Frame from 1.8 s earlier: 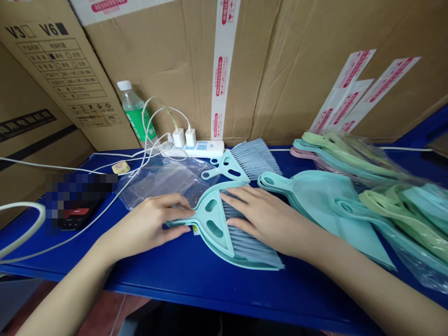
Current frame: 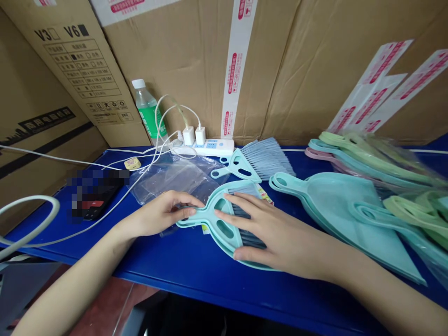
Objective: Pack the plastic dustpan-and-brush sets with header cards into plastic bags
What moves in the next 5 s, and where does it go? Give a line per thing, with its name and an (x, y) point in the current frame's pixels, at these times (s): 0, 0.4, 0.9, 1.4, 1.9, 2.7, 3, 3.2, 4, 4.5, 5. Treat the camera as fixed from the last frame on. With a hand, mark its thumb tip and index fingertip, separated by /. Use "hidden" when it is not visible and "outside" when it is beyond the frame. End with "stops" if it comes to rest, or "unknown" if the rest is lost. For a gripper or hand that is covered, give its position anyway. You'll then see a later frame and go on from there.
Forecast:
teal dustpan-and-brush set: (230, 225) (231, 225) (231, 224) (232, 226) (238, 231) (243, 241) (243, 247) (243, 249) (237, 258) (232, 262) (230, 262)
yellow-green header card: hidden hidden hidden hidden hidden (227, 197) (227, 197) (227, 197) (227, 197) (238, 200) (248, 201)
left hand: (197, 212)/(207, 213) (198, 213)/(208, 213) (199, 214)/(206, 214) (195, 213)/(209, 214) (190, 216)/(211, 213) (193, 222)/(215, 219) (193, 223)/(216, 222) (191, 224)/(215, 223) (187, 226)/(212, 225) (182, 224)/(211, 226) (180, 223)/(210, 224)
right hand: (230, 259)/(213, 215) (229, 259)/(212, 216) (229, 251)/(209, 218) (230, 252)/(212, 218) (238, 217)/(226, 194) (246, 207)/(243, 204) (245, 201)/(241, 198) (248, 199)/(243, 203) (254, 187)/(245, 190) (252, 200)/(253, 202) (257, 201)/(260, 204)

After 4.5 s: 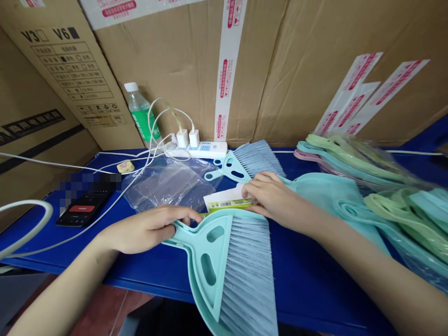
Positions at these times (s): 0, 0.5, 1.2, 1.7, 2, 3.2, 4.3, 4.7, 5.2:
teal dustpan-and-brush set: (225, 263) (223, 263) (221, 241) (219, 229) (219, 224) stops
yellow-green header card: (230, 202) (239, 202) (253, 170) (244, 197) (244, 210) (238, 218) (242, 226) stops
left hand: (176, 228)/(204, 228) (174, 227)/(203, 226) (178, 216)/(196, 212) (177, 209)/(192, 204) (176, 209)/(191, 202) (174, 212)/(190, 201) stops
right hand: (244, 201)/(245, 203) (249, 203)/(252, 206) (262, 171)/(243, 174) (254, 190)/(230, 192) (253, 204)/(234, 207) (252, 219)/(237, 227) (227, 244)/(217, 199) (226, 242)/(217, 199) (229, 231)/(219, 199)

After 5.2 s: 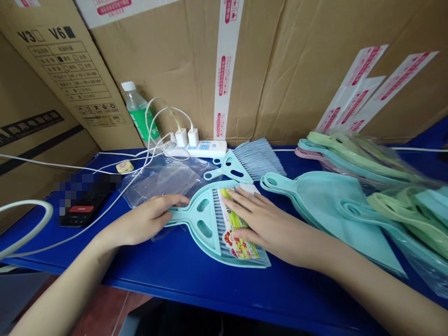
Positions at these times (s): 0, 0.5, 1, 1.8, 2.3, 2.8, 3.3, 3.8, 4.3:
left hand: (170, 211)/(188, 202) (171, 211)/(189, 203) (176, 210)/(187, 205) (175, 210)/(187, 207) (171, 212)/(188, 208) (167, 216)/(187, 209) (169, 216)/(186, 214) (169, 218)/(184, 216) (177, 223)/(191, 215)
right hand: (227, 231)/(218, 198) (226, 231)/(217, 198) (227, 231)/(218, 198) (224, 231)/(217, 199) (227, 245)/(218, 206) (226, 240)/(219, 199) (238, 203)/(232, 181) (233, 205)/(234, 175) (229, 196)/(231, 187)

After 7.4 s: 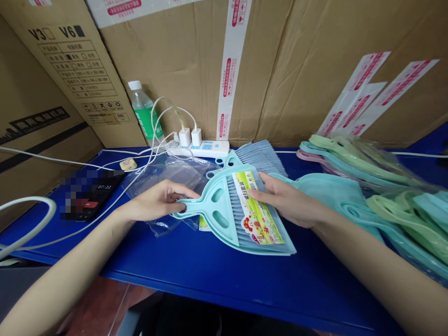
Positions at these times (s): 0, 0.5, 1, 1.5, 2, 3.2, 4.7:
teal dustpan-and-brush set: (234, 208) (247, 204) (252, 193) (249, 191) (241, 191) (222, 202) (221, 203)
yellow-green header card: (255, 209) (270, 203) (273, 192) (270, 191) (261, 191) (241, 205) (242, 206)
clear plastic bag: (171, 180) (171, 180) (169, 187) (169, 187) (169, 187) (167, 187) (176, 203)
left hand: (189, 212)/(204, 204) (191, 194)/(197, 191) (189, 197)/(196, 194) (177, 197)/(197, 187) (174, 188)/(192, 178) (195, 206)/(216, 200) (164, 181)/(167, 180)
right hand: (239, 193)/(240, 183) (248, 187)/(251, 178) (257, 175)/(258, 163) (258, 173)/(259, 157) (251, 174)/(254, 160) (236, 185)/(243, 169) (236, 188)/(242, 181)

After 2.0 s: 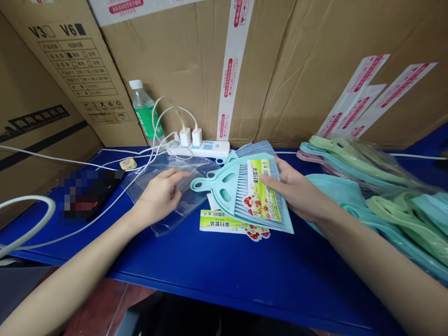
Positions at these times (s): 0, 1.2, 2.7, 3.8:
teal dustpan-and-brush set: (242, 191) (223, 202) stops
yellow-green header card: (262, 191) (242, 205) stops
clear plastic bag: (169, 187) (169, 187) (176, 203) (178, 203)
left hand: (174, 188)/(193, 177) (196, 206)/(217, 200) (165, 181)/(168, 179) (181, 187)/(175, 181)
right hand: (252, 174)/(255, 161) (237, 185)/(244, 169) (237, 188)/(242, 181) (237, 188)/(239, 175)

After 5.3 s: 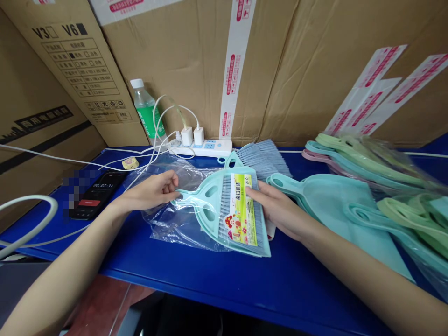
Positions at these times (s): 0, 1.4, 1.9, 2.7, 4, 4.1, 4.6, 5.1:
teal dustpan-and-brush set: (224, 207) (215, 204) (213, 204) (209, 200) (205, 200) stops
yellow-green header card: (242, 210) (234, 205) (232, 205) (230, 202) (229, 202) (229, 202) (226, 203) (224, 202)
clear plastic bag: (186, 210) (188, 208) (189, 208) (195, 206) stops
left hand: (180, 195)/(175, 190) (177, 187)/(172, 196) (176, 185)/(174, 191) (170, 183)/(169, 189) (168, 185)/(163, 192) stops
right hand: (238, 186)/(230, 186) (244, 204)/(233, 185) (238, 205)/(236, 185) (249, 197)/(244, 166) (240, 204)/(244, 216) (238, 207)/(246, 219) (235, 210)/(256, 227) (234, 211)/(249, 224)

